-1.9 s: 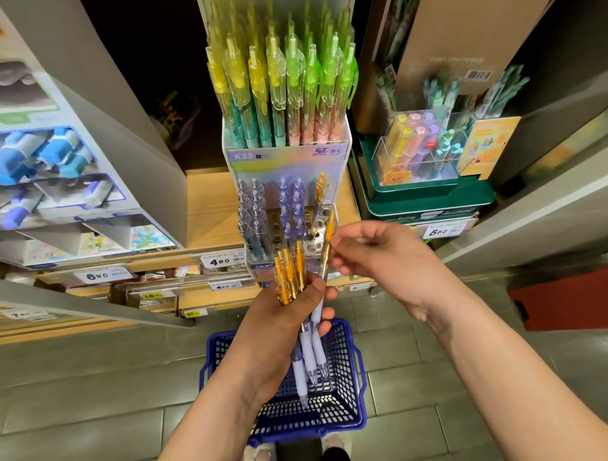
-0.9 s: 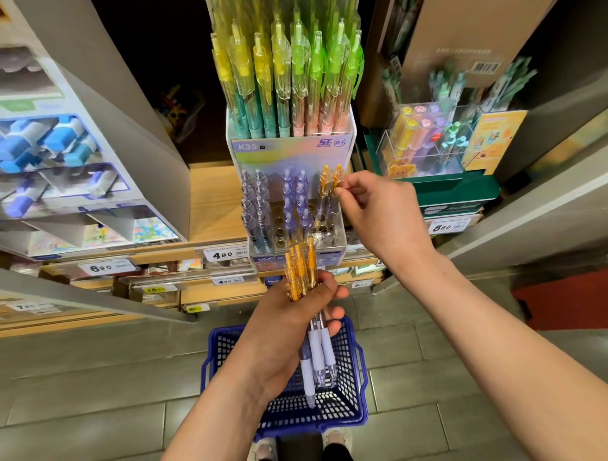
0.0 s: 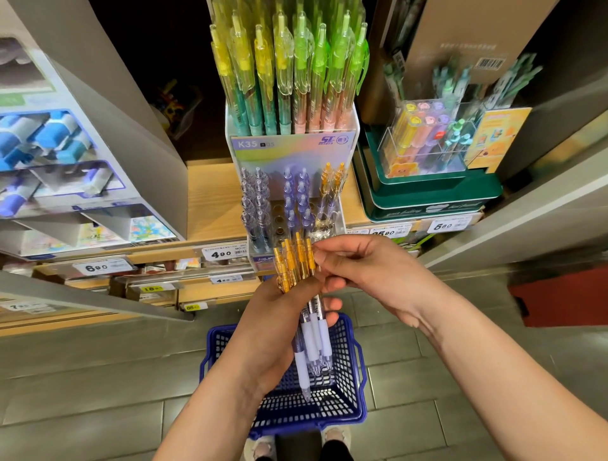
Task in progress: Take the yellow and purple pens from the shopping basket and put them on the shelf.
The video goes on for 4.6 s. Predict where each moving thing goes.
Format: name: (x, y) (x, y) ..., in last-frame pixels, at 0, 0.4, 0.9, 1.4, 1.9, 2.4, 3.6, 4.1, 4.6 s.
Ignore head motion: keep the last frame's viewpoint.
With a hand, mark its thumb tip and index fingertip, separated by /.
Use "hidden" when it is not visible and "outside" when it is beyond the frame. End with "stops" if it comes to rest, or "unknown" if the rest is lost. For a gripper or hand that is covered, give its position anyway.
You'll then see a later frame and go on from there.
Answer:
bunch of yellow and purple pens: (301, 314) (300, 315) (303, 332) stops
yellow and purple pen: (318, 299) (332, 262) (339, 186) (325, 208) (325, 205) (325, 205) hidden hidden hidden
yellow and purple pen: hidden hidden hidden hidden hidden (322, 299) (336, 202) stops
left hand: (319, 275)/(334, 272) (319, 278)/(333, 274) (323, 293)/(327, 291) (322, 299)/(325, 297) (330, 298)/(335, 296) (321, 288)/(338, 288) (326, 290)/(335, 294) (328, 295)/(336, 296) (335, 291)/(336, 302)
right hand: (315, 262)/(310, 253) (343, 235)/(335, 229) (353, 172)/(354, 158) (329, 197)/(331, 191) (318, 247)/(318, 262) (328, 265)/(320, 255) (341, 192)/(343, 180) (313, 251)/(321, 257) (313, 255)/(313, 255)

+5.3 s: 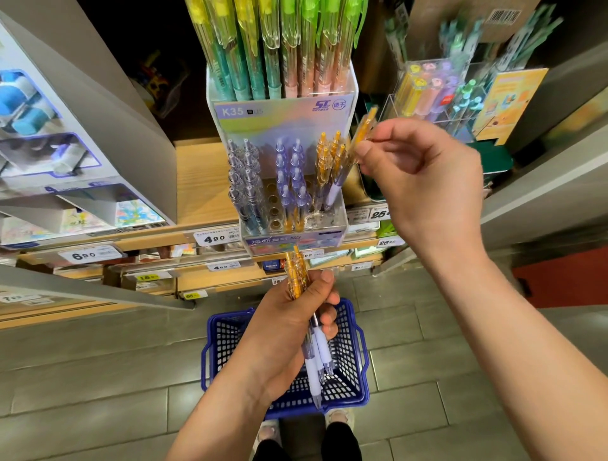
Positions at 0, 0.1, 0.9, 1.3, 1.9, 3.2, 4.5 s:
yellow and purple pen: (349, 162) (335, 177) (336, 179) (336, 179) hidden hidden hidden
yellow and purple pen: hidden hidden (319, 307) (324, 297) (383, 158) (338, 190) hidden
yellow and purple pen: hidden hidden hidden hidden hidden (321, 299) (324, 205)
yellow and purple pen: hidden hidden hidden hidden hidden (317, 336) (309, 319)
left hand: (334, 277)/(337, 287) (334, 276)/(337, 286) (335, 277)/(343, 283) (327, 276)/(349, 279) (318, 278)/(330, 283) (328, 284)/(339, 270) (317, 287)/(322, 265)
right hand: (359, 149)/(368, 137) (342, 162)/(351, 149) (305, 256)/(305, 259) (323, 247)/(309, 256) (397, 140)/(407, 132) (316, 235)/(334, 245) (332, 202)/(337, 197)

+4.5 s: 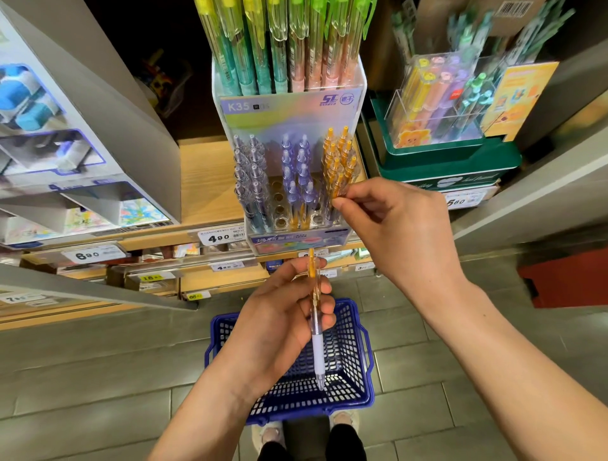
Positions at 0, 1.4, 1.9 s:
yellow and purple pen: (316, 318) (365, 174) (349, 195)
left hand: (325, 286)/(329, 263) (349, 263)/(349, 258) (339, 264)/(341, 258)
right hand: (339, 198)/(345, 194) (379, 163)/(383, 144) (353, 196)/(360, 182)

